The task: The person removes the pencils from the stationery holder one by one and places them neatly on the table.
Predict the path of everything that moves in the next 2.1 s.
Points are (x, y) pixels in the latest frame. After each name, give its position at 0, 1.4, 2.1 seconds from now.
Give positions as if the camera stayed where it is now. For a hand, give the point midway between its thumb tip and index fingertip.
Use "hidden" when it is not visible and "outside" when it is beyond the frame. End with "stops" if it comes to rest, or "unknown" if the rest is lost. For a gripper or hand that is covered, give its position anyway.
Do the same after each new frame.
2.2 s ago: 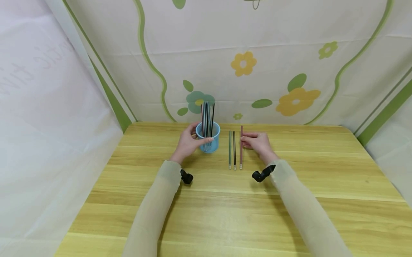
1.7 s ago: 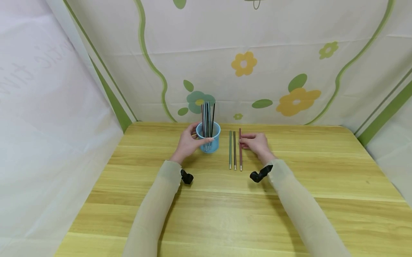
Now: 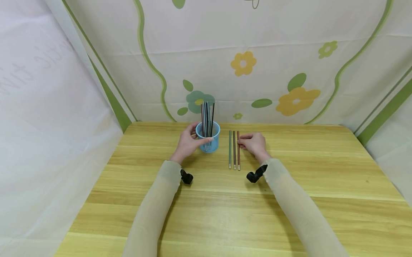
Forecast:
right hand: (239, 140) (239, 127) (226, 119)

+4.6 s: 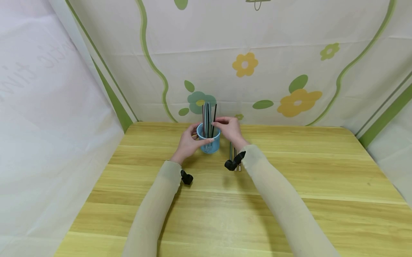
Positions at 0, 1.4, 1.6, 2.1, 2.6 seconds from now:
black pencil: (214, 125) (217, 123) (217, 121) (217, 117) (222, 111)
right hand: (213, 121) (217, 116) (218, 114) (218, 110) (224, 104)

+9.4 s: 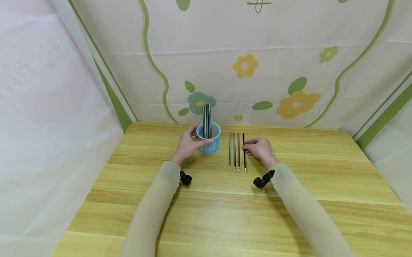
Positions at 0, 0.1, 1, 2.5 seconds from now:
right hand: (245, 146) (245, 145) (244, 145) (238, 125)

